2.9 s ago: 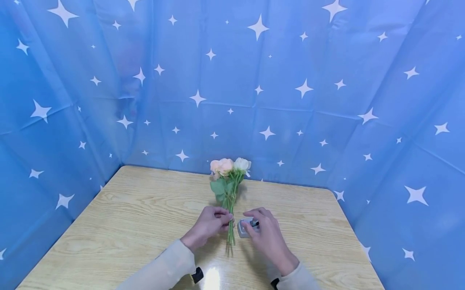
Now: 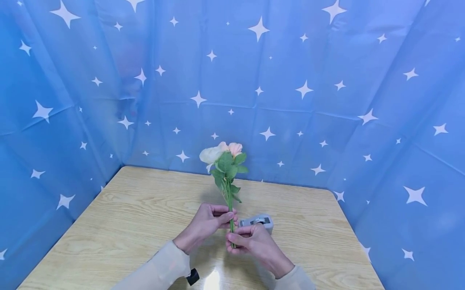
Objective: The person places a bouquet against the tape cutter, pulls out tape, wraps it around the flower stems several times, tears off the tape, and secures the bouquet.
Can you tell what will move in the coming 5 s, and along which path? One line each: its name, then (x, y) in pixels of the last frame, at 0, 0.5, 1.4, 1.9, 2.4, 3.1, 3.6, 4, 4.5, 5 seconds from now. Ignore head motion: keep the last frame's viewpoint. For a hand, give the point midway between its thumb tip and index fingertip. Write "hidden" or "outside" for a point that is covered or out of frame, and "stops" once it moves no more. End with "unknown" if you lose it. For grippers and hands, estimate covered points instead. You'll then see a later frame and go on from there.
bouquet of pink and white roses: (227, 182) (227, 180) (231, 178) (232, 178) (231, 178) (226, 182) (225, 184) (224, 185) (220, 185) (211, 190)
left hand: (241, 213) (240, 213) (239, 213) (239, 213) (240, 214) (237, 216) (234, 216) (231, 216) (224, 217) (214, 219)
right hand: (232, 239) (233, 237) (234, 235) (234, 235) (234, 236) (233, 239) (232, 239) (234, 238) (239, 234) (244, 229)

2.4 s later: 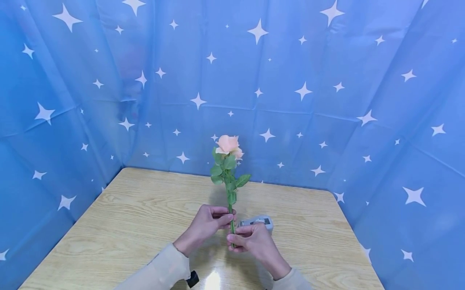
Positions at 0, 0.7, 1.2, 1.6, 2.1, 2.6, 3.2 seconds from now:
bouquet of pink and white roses: (230, 179) (226, 183) (225, 184) (223, 186) (220, 186) (211, 191) (200, 196)
left hand: (240, 215) (236, 216) (234, 217) (230, 217) (224, 218) (214, 220) (201, 220)
right hand: (233, 237) (232, 240) (231, 240) (233, 239) (238, 235) (244, 230) (260, 222)

